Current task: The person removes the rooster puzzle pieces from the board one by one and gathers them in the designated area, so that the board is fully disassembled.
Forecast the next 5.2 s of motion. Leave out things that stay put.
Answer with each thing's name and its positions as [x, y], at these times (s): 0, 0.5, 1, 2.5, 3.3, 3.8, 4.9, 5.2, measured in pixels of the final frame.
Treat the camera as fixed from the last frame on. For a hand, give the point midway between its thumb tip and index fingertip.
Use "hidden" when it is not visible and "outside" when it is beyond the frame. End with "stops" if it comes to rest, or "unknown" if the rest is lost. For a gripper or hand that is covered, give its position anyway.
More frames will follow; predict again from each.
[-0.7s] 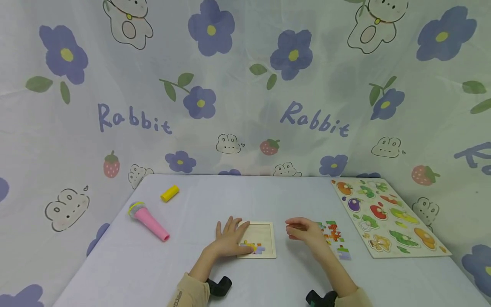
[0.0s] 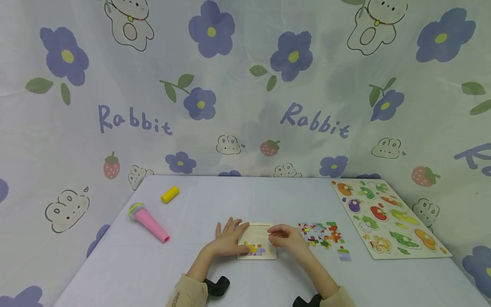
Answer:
purple jigsaw edge piece with yellow and orange markings: [257, 250] [257, 250] [256, 250] [282, 236] [301, 238] [312, 239] [328, 252] [327, 253]
right hand: [264, 238] [256, 250] [255, 257] [283, 235] [303, 238] [316, 241] [331, 253] [331, 253]

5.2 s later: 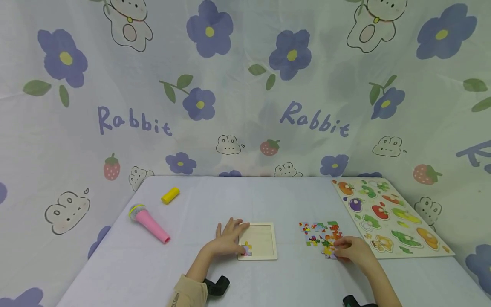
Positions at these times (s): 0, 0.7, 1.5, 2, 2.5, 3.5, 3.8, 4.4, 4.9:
purple jigsaw corner piece with yellow tabs: [246, 249] [246, 249] [246, 249] [246, 249] [246, 249] [246, 248] [247, 247] [262, 238] [271, 238]
right hand: [333, 253] [315, 232] [282, 232] [265, 235] [250, 246] [241, 252] [242, 249] [258, 235] [267, 235]

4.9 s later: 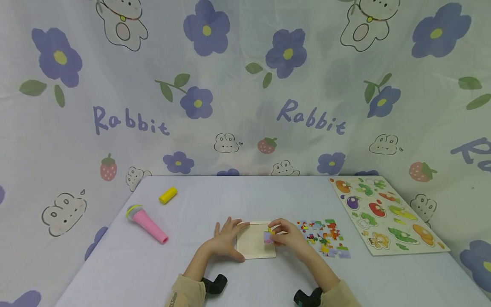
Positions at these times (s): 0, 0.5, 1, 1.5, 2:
purple jigsaw corner piece with yellow tabs: [269, 237] [281, 240] [299, 242] [311, 248] [312, 249]
right hand: [265, 234] [278, 237] [297, 240] [309, 247] [311, 249]

